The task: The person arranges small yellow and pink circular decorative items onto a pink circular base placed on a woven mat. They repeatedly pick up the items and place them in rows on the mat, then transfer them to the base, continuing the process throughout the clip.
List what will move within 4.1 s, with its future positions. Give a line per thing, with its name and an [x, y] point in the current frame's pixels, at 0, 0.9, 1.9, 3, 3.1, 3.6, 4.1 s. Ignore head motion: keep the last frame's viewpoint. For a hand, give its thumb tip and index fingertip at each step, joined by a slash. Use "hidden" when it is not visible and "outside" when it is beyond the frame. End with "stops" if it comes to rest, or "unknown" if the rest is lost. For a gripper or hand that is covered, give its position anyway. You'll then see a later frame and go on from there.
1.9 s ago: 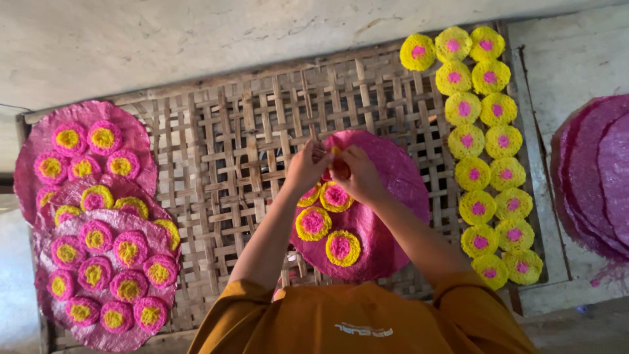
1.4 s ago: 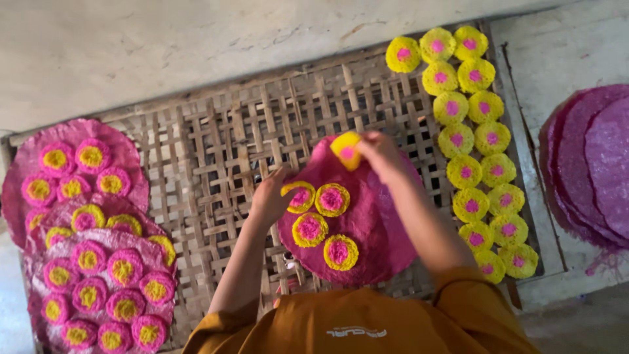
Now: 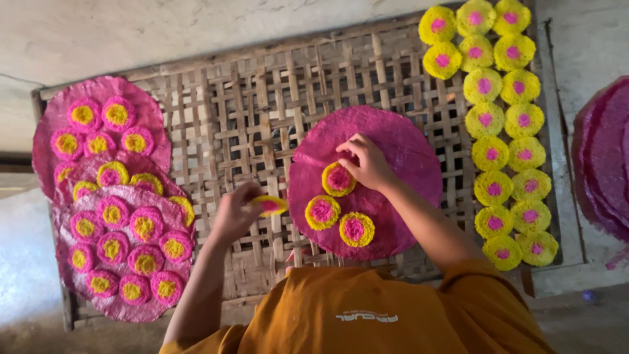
yellow disc with pink center: [267, 206] [434, 83] stops
yellow disc with pink center: [338, 179] [338, 179] [322, 208] [445, 117] [435, 112] stops
yellow disc with pink center: [356, 229] [356, 229] [356, 229] [356, 229] [356, 229] [338, 232] [423, 151]
left hand: [265, 204]/[266, 192] [327, 177]/[324, 154] [330, 223]/[327, 209] [342, 228]/[346, 214] [342, 227]/[349, 214] [336, 234]/[334, 224] [345, 209]/[341, 188]
right hand: [340, 161]/[340, 152] [439, 79]/[452, 70] [359, 161]/[359, 153] [436, 130]/[456, 111] [389, 170]/[391, 162] [375, 193]/[374, 187] [438, 149]/[436, 141]

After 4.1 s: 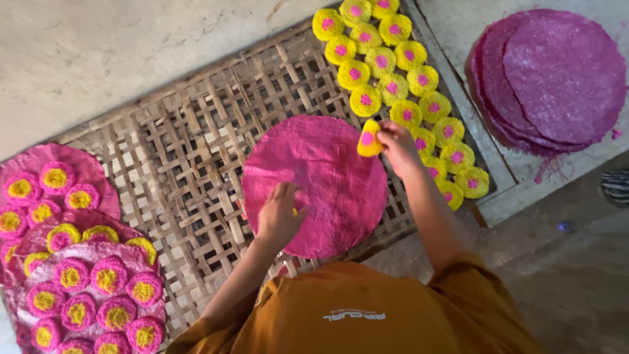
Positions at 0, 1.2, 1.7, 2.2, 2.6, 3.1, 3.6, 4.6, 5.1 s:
yellow disc with pink center: [369, 139] [376, 122] stops
yellow disc with pink center: hidden [310, 230] [390, 154] [393, 145] stops
round pink plastic sheet: [314, 186] [306, 193] [241, 187] [240, 183] [355, 140] [589, 24] [563, 73] hidden hidden
round pink plastic sheet: [90, 307] [90, 307] [90, 307] [90, 307] [90, 307] [90, 307] [90, 307] [116, 299] [110, 297]
round dark pink plastic sheet: [81, 265] [81, 265] [81, 265] [81, 265] [81, 265] [81, 265] [81, 265] [101, 257] [93, 256]
pink disc with yellow center: [108, 276] [108, 276] [108, 276] [108, 276] [108, 276] [108, 276] [108, 276] [131, 263] [126, 261]
pink disc with yellow center: [71, 276] [71, 276] [71, 276] [71, 276] [71, 276] [71, 276] [71, 276] [99, 261] [96, 258]
pink disc with yellow center: [44, 299] [44, 299] [44, 299] [44, 299] [44, 299] [44, 299] [44, 299] [75, 282] [73, 277]
pink disc with yellow center: [79, 312] [79, 312] [79, 312] [79, 312] [79, 312] [79, 312] [79, 312] [106, 294] [103, 290]
pink disc with yellow center: [45, 334] [45, 334] [45, 334] [45, 334] [45, 334] [45, 334] [45, 334] [67, 321] [68, 313]
pink disc with yellow center: [80, 353] [80, 353] [80, 353] [80, 353] [80, 353] [80, 353] [80, 353] [93, 339] [93, 333]
pink disc with yellow center: [117, 349] [117, 349] [117, 349] [117, 349] [117, 349] [117, 349] [117, 349] [126, 337] [123, 332]
pink disc with yellow center: [116, 316] [116, 316] [116, 316] [116, 316] [116, 316] [116, 316] [116, 316] [137, 300] [130, 299]
pink disc with yellow center: [145, 335] [145, 335] [145, 335] [145, 335] [145, 335] [145, 335] [145, 335] [169, 316] [160, 316]
yellow disc with pink center: [100, 236] [100, 236] [100, 236] [100, 236] [100, 236] [100, 236] [100, 236] [127, 223] [123, 221]
yellow disc with pink center: [62, 238] [62, 238] [62, 238] [62, 238] [62, 238] [62, 238] [62, 238] [92, 227] [88, 225]
yellow disc with pink center: [36, 264] [36, 264] [36, 264] [36, 264] [36, 264] [36, 264] [36, 264] [66, 250] [63, 246]
yellow disc with pink center: [142, 250] [142, 250] [142, 250] [142, 250] [142, 250] [142, 250] [142, 250] [171, 233] [214, 202]
left hand: [309, 208]/[299, 190] [265, 222]/[244, 207] [214, 229]/[186, 209] [227, 212]/[195, 193] [390, 212]/[386, 183] [363, 201]/[353, 187] [298, 215]/[288, 207] [184, 239]/[165, 239] [155, 251]/[151, 247]
right hand: [379, 133]/[376, 126] [322, 229]/[319, 224] [398, 150]/[406, 147] [377, 144]/[394, 134] [419, 123]/[408, 114] [618, 63]/[610, 61] [627, 92]/outside [356, 192]/[355, 186] [356, 192]/[356, 186]

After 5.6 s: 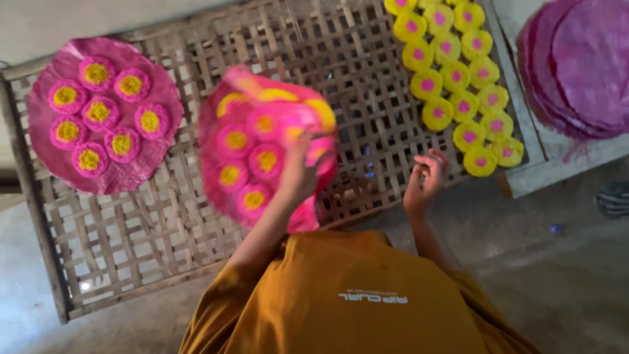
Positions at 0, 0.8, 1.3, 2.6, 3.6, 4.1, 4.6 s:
round pink plastic sheet: [267, 162] [313, 145] stops
round dark pink plastic sheet: [267, 143] [313, 115] stops
pink disc with yellow center: [295, 133] [347, 121] [439, 141] [451, 138] stops
pink disc with yellow center: [172, 220] [172, 220] [172, 220] [462, 162] stops
pink disc with yellow center: [263, 125] [300, 109] [300, 109] [305, 103] [351, 109] outside outside
pink disc with yellow center: [235, 140] [289, 109] stops
pink disc with yellow center: [265, 160] [307, 134] stops
pink disc with yellow center: [231, 175] [265, 135] stops
pink disc with yellow center: [254, 200] [276, 167] stops
pink disc with yellow center: [209, 227] [306, 179] stops
pink disc with yellow center: [223, 200] [334, 155] stops
pink disc with yellow center: [240, 229] [336, 194] stops
yellow disc with pink center: [231, 121] [350, 81] stops
yellow disc with pink center: [197, 112] [318, 65] stops
yellow disc with pink center: [231, 103] [283, 77] stops
yellow disc with pink center: [320, 113] [380, 111] stops
left hand: [318, 153]/[316, 134] [342, 129]/[341, 115] [366, 159]/[367, 136] [325, 121]/[309, 98] [340, 111]/[326, 97] [289, 102]/[283, 96] [280, 88]/[273, 82]
right hand: [420, 165]/[418, 160] [389, 170]/[384, 164] [438, 145]/[438, 140] [450, 165]/[460, 156] [362, 105]/[360, 104] outside outside

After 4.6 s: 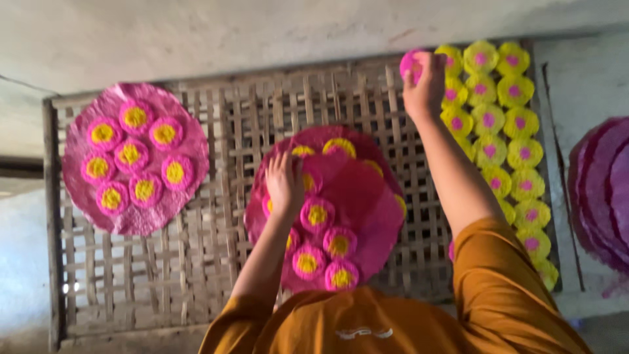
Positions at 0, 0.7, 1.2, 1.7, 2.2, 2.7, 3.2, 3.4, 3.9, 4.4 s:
round pink plastic sheet: [324, 226] [324, 226] [324, 226] [324, 226] [324, 226] [329, 223] [338, 219] [349, 219] [327, 207] [343, 208]
pink disc with yellow center: [309, 181] [308, 174] [413, 109] [419, 100] [416, 116] stops
pink disc with yellow center: [316, 214] [316, 214] [316, 214] [316, 214] [346, 219] [419, 131] [419, 157] stops
pink disc with yellow center: [269, 205] [269, 205] [269, 205] [269, 205] [269, 205] [269, 205] [318, 195] [338, 197] [417, 157] [420, 195]
pink disc with yellow center: [291, 241] [291, 241] [291, 241] [291, 241] [291, 241] [291, 241] [291, 241] [291, 241] [291, 241] [323, 233]
pink disc with yellow center: [308, 263] [308, 263] [308, 263] [308, 263] [308, 263] [308, 263] [308, 263] [308, 263] [308, 263] [304, 248]
left hand: [298, 160]/[293, 152] [313, 172]/[304, 165] [329, 189]/[326, 175] [313, 212]/[305, 195] [339, 202]/[339, 200] [273, 199]/[255, 184] [297, 188]/[295, 184] [311, 188]/[311, 184] [265, 184]/[261, 176] [294, 208]/[298, 204]
right hand: [408, 73]/[419, 59] [334, 181]/[337, 171] [415, 106]/[417, 101] [423, 94]/[433, 84] [349, 223]/[345, 205] [422, 123]/[428, 113] [336, 189]/[343, 174] [323, 196]/[333, 184] [425, 146]/[430, 140] [335, 205]/[334, 200]

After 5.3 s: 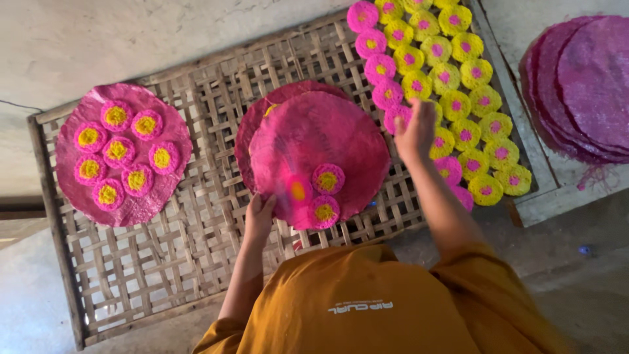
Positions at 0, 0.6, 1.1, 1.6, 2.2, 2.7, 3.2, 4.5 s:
round pink plastic sheet: [318, 160] [330, 146] [319, 155] [319, 155] [319, 155] [319, 155] [319, 155] [323, 160]
pink disc with yellow center: [398, 120] [395, 107] stops
pink disc with yellow center: [297, 190] [331, 177] [388, 150] [407, 142] stops
pink disc with yellow center: [328, 179] [328, 179] [328, 179] [328, 179] [328, 179] [386, 173] [414, 172] [398, 171]
pink disc with yellow center: [323, 211] [323, 211] [323, 211] [323, 211] [323, 211] [323, 211] [323, 211] [406, 207]
left hand: [276, 195]/[277, 191] [300, 189]/[305, 186] [264, 191]/[250, 177] [325, 187]/[312, 157] [328, 199]/[296, 161] [329, 196]/[303, 162] [321, 215]/[326, 192] [376, 227]/[368, 199]
right hand: [389, 119]/[401, 109] [342, 188]/[338, 181] [397, 148]/[398, 142] [388, 152]/[393, 140] [323, 185]/[325, 171] [401, 168]/[400, 165] [416, 173]/[429, 158] [403, 205]/[406, 198]

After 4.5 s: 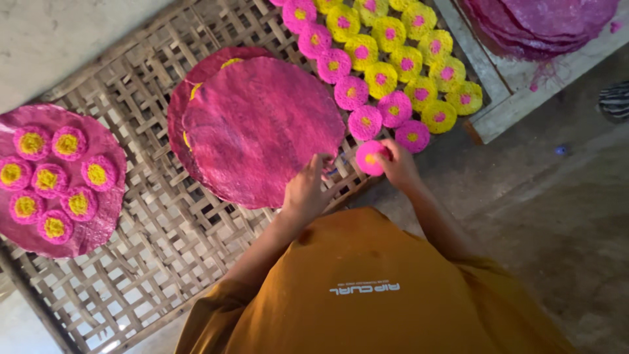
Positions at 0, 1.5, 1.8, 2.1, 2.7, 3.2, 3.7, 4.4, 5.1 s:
round pink plastic sheet: [263, 133] outside outside outside outside outside hidden hidden hidden
round dark pink plastic sheet: [243, 119] [243, 119] [243, 119] [243, 119] [275, 117] [273, 127] [245, 127] stops
pink disc with yellow center: [372, 157] [408, 139] stops
yellow disc with pink center: hidden [286, 85] [286, 85] [286, 85] [297, 80] [324, 75] outside outside outside
yellow disc with pink center: hidden [253, 74] [253, 74] [253, 74] [265, 69] [265, 76] [249, 81] [259, 73] outside
yellow disc with pink center: [218, 99] [218, 99] [218, 99] [218, 99] [240, 92] [240, 97] [216, 95] stops
yellow disc with pink center: hidden [320, 106] [320, 106] [320, 106] [328, 110] [335, 115] [314, 132] stops
yellow disc with pink center: hidden [257, 113] [257, 113] [257, 113] [267, 105] [250, 111] [210, 83] stops
yellow disc with pink center: hidden [291, 126] [291, 126] [291, 126] [306, 119] [303, 131] [278, 141] stops
yellow disc with pink center: [216, 133] [216, 133] [216, 133] [216, 133] [229, 124] [210, 124] [160, 90] stops
yellow disc with pink center: [236, 164] [236, 164] [236, 164] [236, 164] [250, 154] [234, 159] [181, 135] stops
yellow disc with pink center: hidden [274, 159] [274, 159] [274, 159] [286, 151] [272, 160] [239, 150] stops
left hand: [344, 186]/[329, 160] [288, 172]/[271, 166] [248, 166]/[220, 171] [233, 173]/[214, 168] [221, 152]/[220, 151] [211, 160]/[209, 156] [244, 99]/[225, 78] [271, 83]/[252, 76] [229, 106]/[202, 100]
right hand: [372, 156]/[374, 148] outside outside [608, 3]/outside [294, 97]/[295, 81] [322, 60]/[321, 62] outside [269, 66]/[273, 69] outside

